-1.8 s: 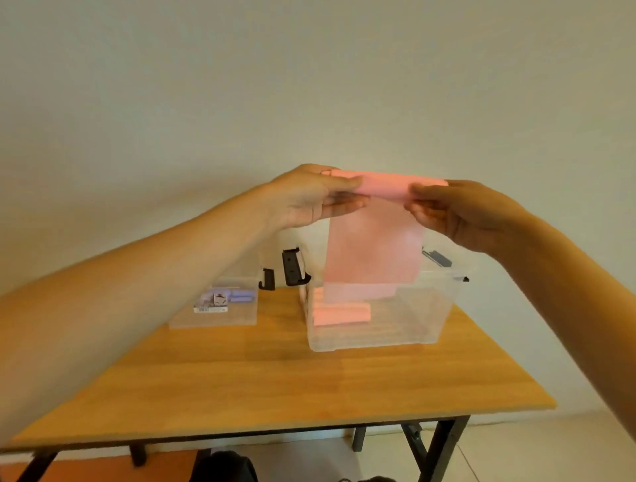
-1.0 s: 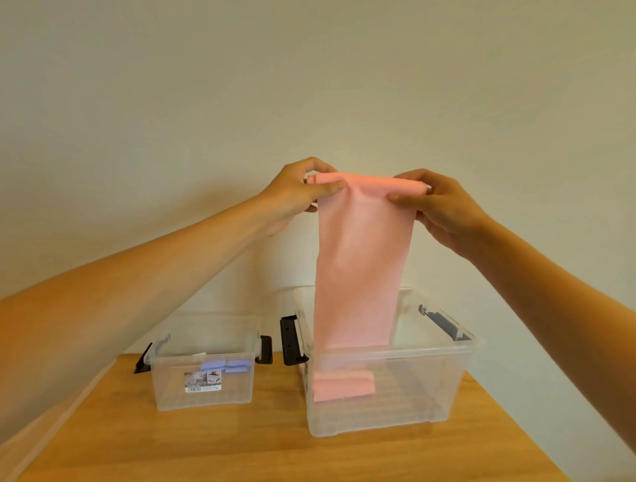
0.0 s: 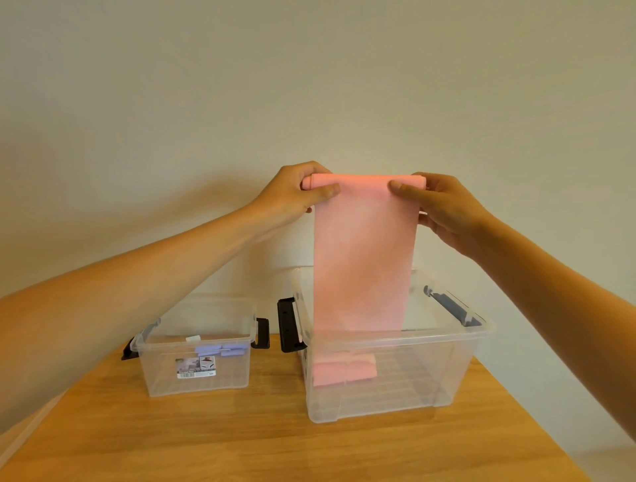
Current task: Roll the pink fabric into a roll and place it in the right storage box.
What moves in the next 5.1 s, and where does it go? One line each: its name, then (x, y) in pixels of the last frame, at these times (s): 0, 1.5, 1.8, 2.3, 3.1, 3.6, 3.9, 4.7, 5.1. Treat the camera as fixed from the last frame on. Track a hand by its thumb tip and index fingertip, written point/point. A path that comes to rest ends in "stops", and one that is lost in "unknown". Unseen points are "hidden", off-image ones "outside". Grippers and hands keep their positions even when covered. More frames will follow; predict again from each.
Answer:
pink fabric sheet: (364, 250) (389, 241) (385, 240) (382, 251) (370, 246) (372, 244) (368, 240) (376, 227) (372, 232)
left hand: (336, 188)/(334, 186) (347, 203)/(347, 201) (341, 199)/(347, 205) (343, 226)/(342, 218) (331, 210)/(328, 207) (334, 210)/(332, 209) (333, 206)/(331, 204) (338, 225)/(335, 219) (334, 221)/(333, 216)
right hand: (391, 186)/(390, 191) (396, 174)/(398, 174) (393, 185)/(395, 170) (389, 190)/(392, 192) (387, 204)/(388, 192) (389, 201)/(389, 193) (386, 200)/(386, 197) (382, 199)/(389, 200) (380, 201)/(382, 201)

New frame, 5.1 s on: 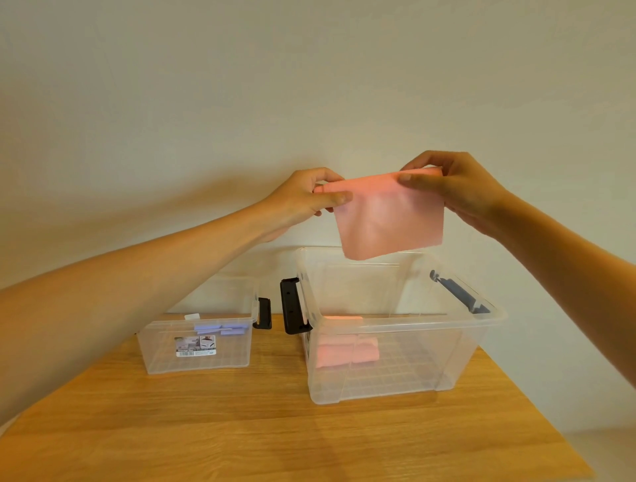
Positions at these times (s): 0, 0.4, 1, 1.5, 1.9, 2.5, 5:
pink fabric sheet: (389, 212) (384, 206) (382, 212) (380, 213) (379, 227) (382, 254) hidden
left hand: (348, 198)/(346, 193) (349, 202)/(344, 197) (350, 204)/(344, 204) (352, 208)/(345, 211) (357, 235)/(347, 233) (369, 262)/(362, 254) unknown
right hand: (400, 177)/(402, 178) (399, 189)/(400, 188) (399, 192)/(395, 192) (392, 207)/(393, 206) (390, 220)/(392, 224) (386, 257)/(385, 253) unknown

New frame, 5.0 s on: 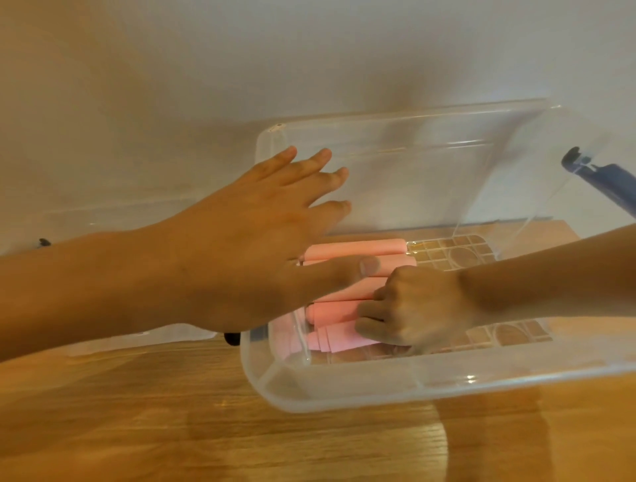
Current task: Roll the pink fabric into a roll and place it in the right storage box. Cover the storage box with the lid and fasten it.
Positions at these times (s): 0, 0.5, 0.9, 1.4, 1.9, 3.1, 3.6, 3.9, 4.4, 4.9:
small clear lid: hidden hidden hidden hidden outside outside outside outside outside (132, 230)

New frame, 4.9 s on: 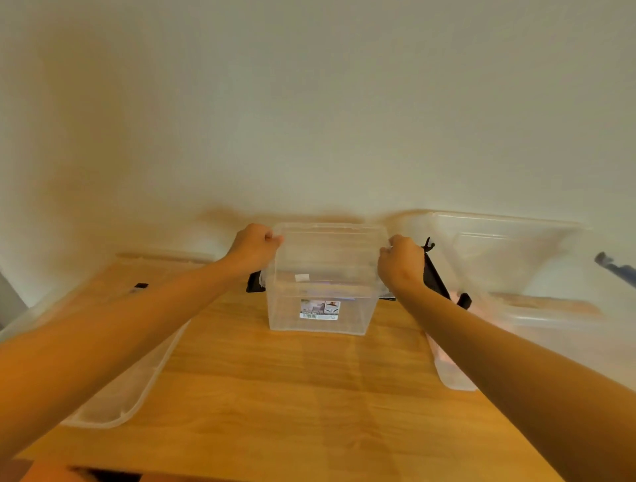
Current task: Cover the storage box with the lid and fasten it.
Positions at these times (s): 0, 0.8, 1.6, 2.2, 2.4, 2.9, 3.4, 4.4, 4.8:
small clear lid: (327, 256) (321, 260) (316, 258) (307, 254) (303, 252) stops
large clear lid with black handle: (104, 328) (104, 328) (104, 328) (104, 328) (104, 328) (104, 328) (104, 328) (91, 316) (35, 233)
small clear storage box with purple items: (322, 293) (322, 293) (315, 292) (306, 286) stops
left hand: (277, 236)/(267, 249) (279, 243)/(259, 239) (268, 257)/(264, 246) (257, 248)/(260, 259) (256, 245)/(255, 260) (226, 247)/(216, 229) (82, 360)/(85, 326) (65, 392)/(93, 344) outside/(2, 277)
right hand: (387, 249)/(388, 250) (376, 252)/(378, 241) (371, 263)/(377, 262) (360, 259)/(358, 265) (356, 257)/(355, 261) (287, 244)/(308, 211) (138, 332)/(133, 299) (181, 328)/(148, 328) (121, 270)/(108, 204)

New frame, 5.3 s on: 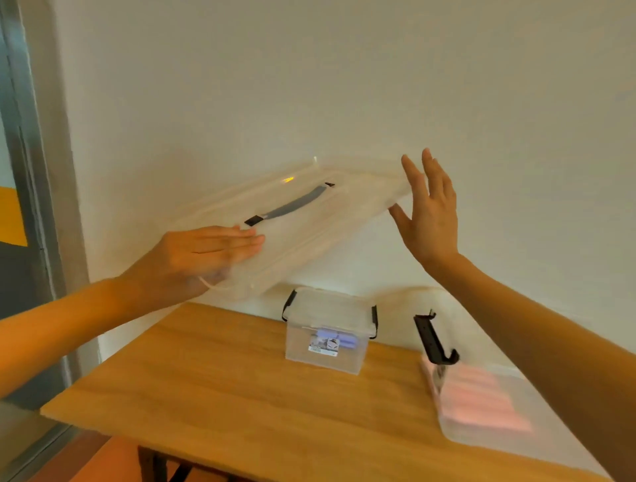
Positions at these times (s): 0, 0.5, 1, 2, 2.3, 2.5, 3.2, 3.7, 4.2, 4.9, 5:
large clear lid with black handle: (296, 214) (521, 235) outside (530, 326) (532, 345) (529, 342) (528, 343) (532, 342) (531, 342) (503, 331) (494, 329)
left hand: (233, 272)/(256, 242) (480, 259)/(513, 244) (598, 184)/(627, 167) (459, 279)/(441, 290) (453, 301)/(448, 308) (455, 294)/(445, 306) (464, 309)/(450, 323) (465, 329)/(451, 321) (455, 317)/(452, 318) (426, 305)/(433, 311) (416, 303)/(424, 308)
right hand: (390, 200)/(408, 159) outside outside outside outside outside (633, 347)/outside (617, 353)/outside (621, 352)/outside (589, 346)/(600, 358) (579, 345)/(590, 357)

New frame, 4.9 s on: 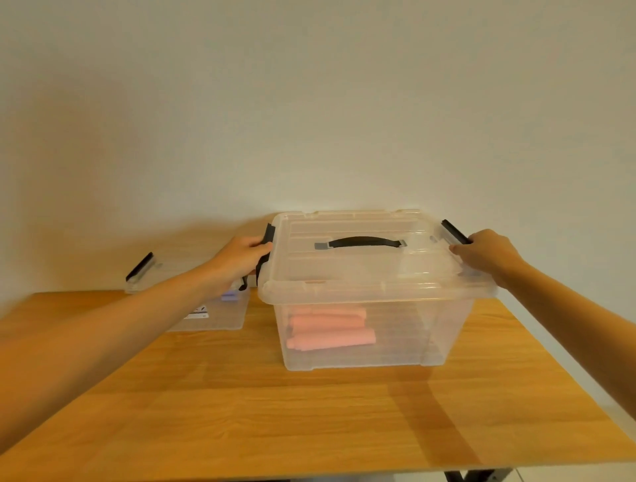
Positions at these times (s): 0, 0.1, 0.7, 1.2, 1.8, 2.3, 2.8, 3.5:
small clear lid: (184, 268) (184, 268) (184, 268) (184, 268) (164, 268) (107, 210) (238, 133) (331, 165)
large clear lid with black handle: (368, 251) (358, 252) (335, 255) stops
small clear storage box with purple items: (199, 303) (199, 303) (199, 303) (199, 303) (185, 295) (137, 247) (258, 177) (336, 207)
left hand: (274, 243)/(284, 248) (263, 243)/(273, 247) (166, 246)/(169, 238) (139, 264)/(139, 247) (131, 276)/(114, 260) (52, 206)/(34, 196) (180, 115)/(152, 105) (294, 158)/(265, 145)
right hand: (452, 247)/(464, 256) (442, 249)/(454, 258) (179, 254)/(207, 206) (169, 273)/(209, 249) (191, 273)/(224, 254) (136, 204)/(189, 197) (272, 114)/(317, 117) (365, 156)/(394, 161)

